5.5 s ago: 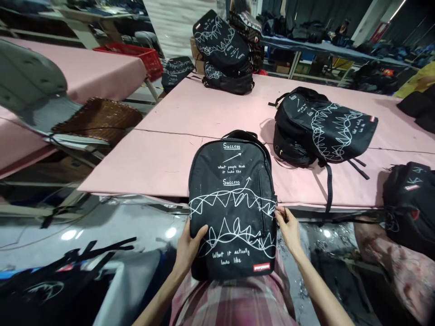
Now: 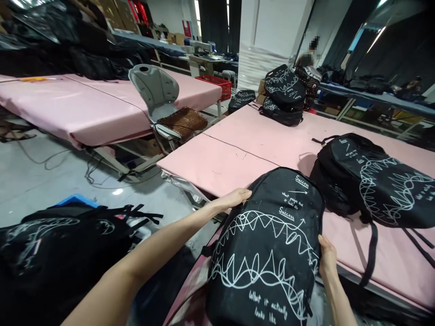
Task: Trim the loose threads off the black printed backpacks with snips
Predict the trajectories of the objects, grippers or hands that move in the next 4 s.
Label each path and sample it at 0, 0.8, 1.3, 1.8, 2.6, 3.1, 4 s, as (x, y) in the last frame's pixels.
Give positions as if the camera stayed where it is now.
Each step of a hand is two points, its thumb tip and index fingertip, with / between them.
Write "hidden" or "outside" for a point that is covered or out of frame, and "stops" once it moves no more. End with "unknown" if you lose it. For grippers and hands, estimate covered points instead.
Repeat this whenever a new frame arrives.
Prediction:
black backpack with white scribble print: (268, 249) (260, 241) (257, 239) (248, 233) (234, 246) (277, 245) (276, 241)
small black thread snips: hidden (315, 231) (334, 223) (232, 199) (297, 206) (338, 251) (331, 246)
left hand: (256, 192)/(245, 200) (237, 198)/(232, 201) (229, 194)/(229, 201) (216, 199)/(218, 205) (275, 213)/(271, 226) (312, 227)/(310, 240) (316, 240)/(313, 249)
right hand: (317, 235)/(316, 234) (315, 224)/(317, 224) (335, 216)/(334, 217) (235, 204)/(237, 197) (287, 210)/(289, 197) (336, 260)/(325, 244) (329, 249)/(336, 257)

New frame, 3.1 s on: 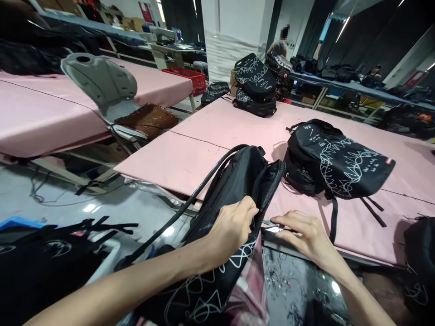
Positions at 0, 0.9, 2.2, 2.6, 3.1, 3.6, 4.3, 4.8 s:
black backpack with white scribble print: (217, 231) (222, 228) (228, 222) (215, 221) (191, 233) (230, 226) (230, 225) (236, 222)
small black thread snips: (274, 225) (270, 223) (256, 253) (265, 233) (257, 189) (251, 152) (293, 194) (269, 260)
left hand: (254, 208)/(252, 221) (258, 219)/(258, 229) (224, 256)/(228, 259) (206, 246)/(213, 254) (191, 226)/(191, 235) (204, 185)/(205, 176) (204, 178)/(208, 178) (172, 240)/(185, 239)
right hand: (278, 234)/(272, 222) (272, 226)/(281, 232) (260, 253)/(242, 253) (265, 228)/(255, 218) unknown

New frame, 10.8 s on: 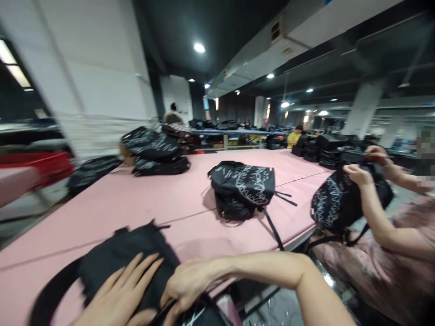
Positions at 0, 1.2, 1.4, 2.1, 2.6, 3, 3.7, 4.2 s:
black backpack with white scribble print: (139, 281) (182, 279) (183, 278) (179, 286) (185, 282) (182, 284) (178, 283) (178, 287)
small black thread snips: hidden hidden hidden hidden hidden hidden (206, 324) outside
left hand: (139, 313)/(157, 272) outside outside outside outside outside outside outside
right hand: outside outside outside outside outside outside outside/(201, 323) outside

